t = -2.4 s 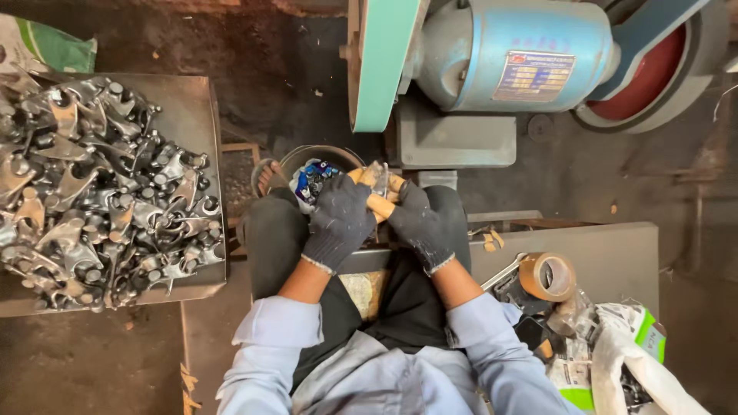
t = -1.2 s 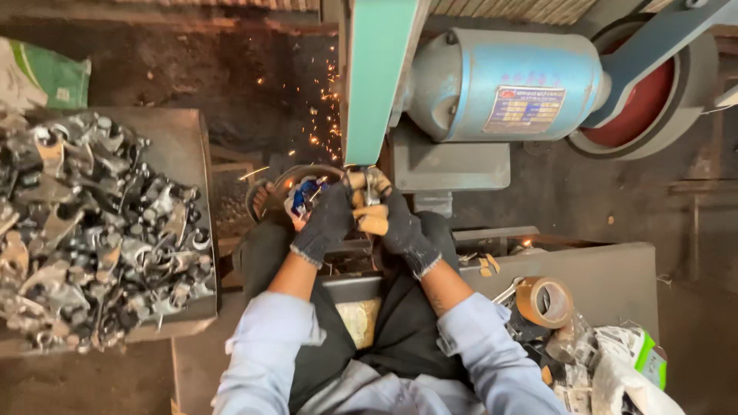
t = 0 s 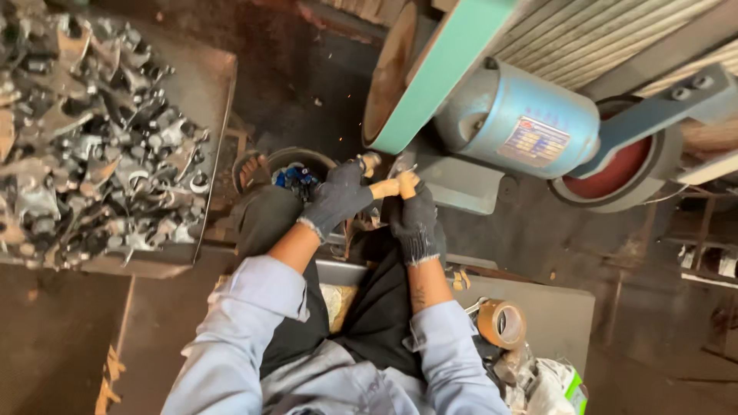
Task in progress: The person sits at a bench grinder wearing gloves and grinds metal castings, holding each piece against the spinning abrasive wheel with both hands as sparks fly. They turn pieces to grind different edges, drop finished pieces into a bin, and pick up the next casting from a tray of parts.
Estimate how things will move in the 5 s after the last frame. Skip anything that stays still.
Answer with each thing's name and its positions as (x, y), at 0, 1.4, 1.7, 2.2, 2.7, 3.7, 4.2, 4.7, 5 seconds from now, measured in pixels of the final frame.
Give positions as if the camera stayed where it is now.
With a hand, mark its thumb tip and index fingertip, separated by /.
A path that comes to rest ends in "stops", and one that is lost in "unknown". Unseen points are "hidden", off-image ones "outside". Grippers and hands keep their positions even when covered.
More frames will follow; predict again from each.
metal fork casting: hidden (321, 172) (363, 177) (361, 155) (375, 153) (369, 153) (375, 155) (368, 153) (374, 153)
left hand: (393, 181)/(378, 163) (321, 184)/(307, 166) (360, 196)/(353, 187) (358, 162)/(359, 169) (374, 157)/(373, 154) (357, 169)/(355, 158) (373, 166)/(363, 159) (368, 162)/(371, 152) (366, 163)/(368, 153)
right hand: (408, 168)/(399, 167) (331, 204)/(331, 178) (365, 203)/(363, 181) (378, 164)/(372, 166) (386, 157)/(377, 158) (369, 156)/(367, 159) (390, 157)/(365, 149) (376, 155)/(370, 155) (381, 155)/(372, 157)

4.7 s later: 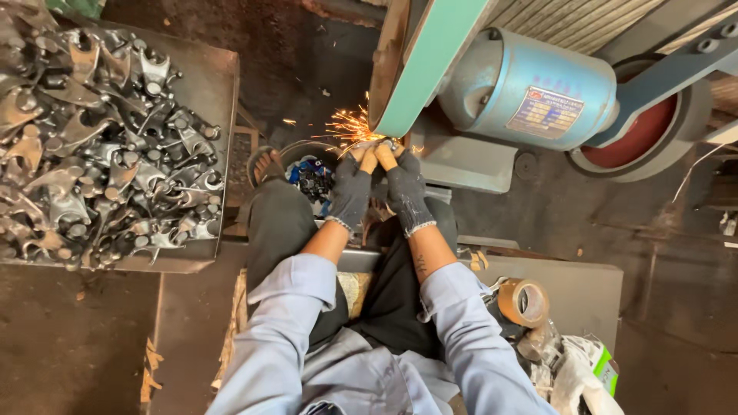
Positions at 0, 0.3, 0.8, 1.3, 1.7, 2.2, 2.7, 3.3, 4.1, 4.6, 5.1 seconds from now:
metal fork casting: (374, 143) (380, 143) (398, 150) (390, 178) (388, 160) (382, 160) (391, 188) (382, 161) (390, 172) (396, 151) (412, 148)
left hand: (374, 152)/(376, 142) (372, 153)/(374, 143) (393, 156)/(392, 150) (382, 196)/(381, 169) (395, 177)/(400, 174) (384, 164)/(395, 166) (398, 218)/(386, 182) (387, 155)/(396, 157) (387, 204)/(389, 178) (396, 164)/(391, 161) (392, 176)/(388, 166)
right hand: (382, 145)/(377, 145) (387, 144)/(378, 147) (409, 155)/(398, 155) (383, 189)/(393, 164) (372, 194)/(375, 177) (365, 186)/(371, 170) (386, 201)/(376, 192) (381, 165)/(373, 153) (392, 177)/(378, 180) (405, 161)/(397, 165) (409, 142)/(401, 137)

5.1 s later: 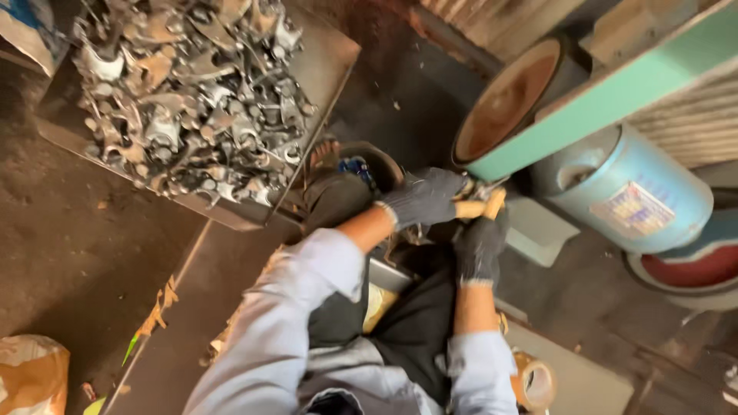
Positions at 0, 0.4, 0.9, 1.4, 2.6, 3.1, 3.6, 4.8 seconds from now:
metal fork casting: (484, 189) (418, 222) hidden hidden hidden hidden hidden hidden
metal fork casting: (285, 37) (288, 17) (288, 49) (440, 217) (488, 198) (456, 202) (463, 176) (468, 183)
left hand: (453, 208)/(451, 197) (299, 41)/(298, 23) (291, 64)/(295, 56) (423, 228)/(418, 219) (469, 208)/(468, 206) (440, 212)/(443, 199) (444, 185)/(441, 175) (448, 191)/(453, 179)
right hand: (486, 183)/(477, 175) (382, 250)/(393, 241) (369, 262)/(377, 241) (449, 223)/(431, 215) (500, 212)/(515, 198) (456, 207)/(452, 195) (455, 180)/(449, 178) (471, 191)/(461, 191)

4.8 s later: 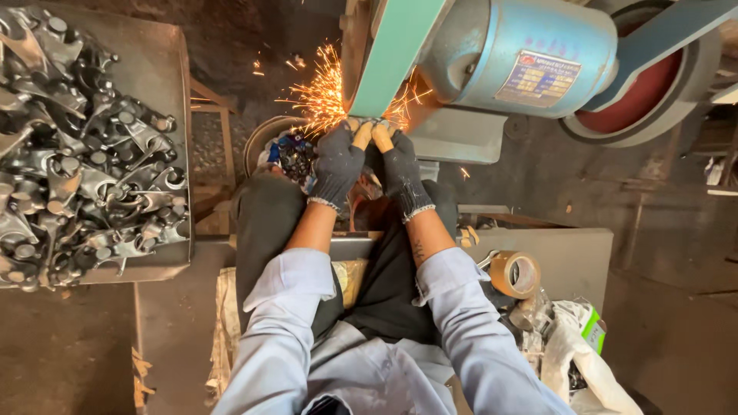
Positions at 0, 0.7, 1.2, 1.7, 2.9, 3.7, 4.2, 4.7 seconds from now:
metal fork casting: (369, 122) (371, 158) (361, 135) (369, 185) (356, 116) (341, 162) hidden hidden
metal fork casting: hidden hidden hidden hidden hidden hidden (305, 158) (351, 127)
left hand: (360, 136)/(360, 122) (366, 191)/(358, 158) (368, 149)/(376, 129) (387, 219)/(376, 165) (350, 131)/(343, 125) (204, 100)/(179, 109) (310, 168)/(302, 152) (347, 148)/(338, 140)
right hand: (380, 128)/(372, 131) (370, 180)/(375, 153) (366, 147)/(366, 125) (372, 219)/(361, 196) (364, 126)/(361, 130) (369, 179)/(363, 161) (315, 191)/(335, 149) (345, 159)/(347, 134)

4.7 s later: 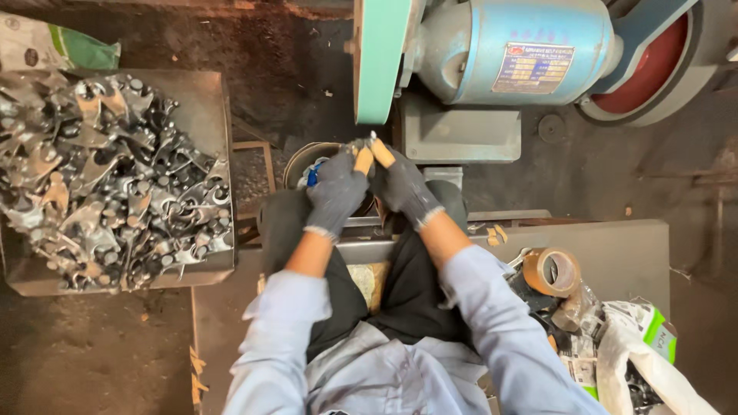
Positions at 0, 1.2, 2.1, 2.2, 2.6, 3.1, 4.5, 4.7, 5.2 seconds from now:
metal fork casting: (368, 142) (405, 136) (384, 136) (373, 139) (385, 139) (374, 135) (379, 147) (379, 152) (385, 167)
left hand: (366, 161)/(359, 156) (405, 148)/(404, 138) (377, 162)/(374, 149) (372, 161)/(365, 150) (374, 155)/(382, 150) (369, 143)/(371, 137) (390, 161)/(390, 143) (381, 158)/(388, 147) (386, 195)/(377, 153)
right hand: (364, 171)/(365, 148) (420, 143)/(431, 121) (379, 139)/(373, 144) (385, 137)/(369, 138) (379, 146)/(377, 140) (381, 138)/(376, 142) (372, 164)/(372, 140) (375, 160)/(370, 145) (375, 191)/(378, 160)

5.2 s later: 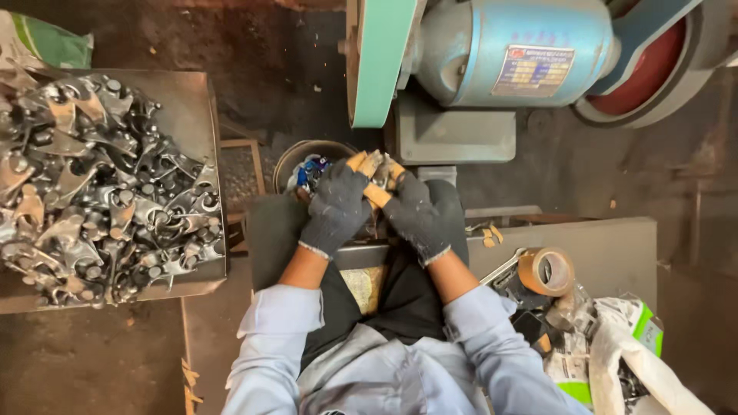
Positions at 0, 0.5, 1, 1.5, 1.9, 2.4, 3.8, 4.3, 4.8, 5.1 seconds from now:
metal fork casting: (382, 169) (378, 144) (378, 167) outside outside (385, 215) (395, 131) hidden hidden hidden
left hand: (383, 198)/(373, 155) (384, 151)/(393, 153) (390, 197)/(387, 166) outside (202, 407)/(162, 404) (411, 256)/(412, 239) (398, 142)/(404, 136) (222, 189)/(215, 183) (355, 164)/(350, 159) (361, 212)/(350, 208)
right hand: (372, 194)/(375, 162) (378, 191)/(373, 170) (363, 178)/(349, 162) (265, 237)/(271, 231) (238, 257)/(239, 244) (378, 227)/(373, 208) (405, 110)/(396, 113) (352, 240)/(348, 223) (330, 216)/(327, 200) (354, 223)/(346, 203)

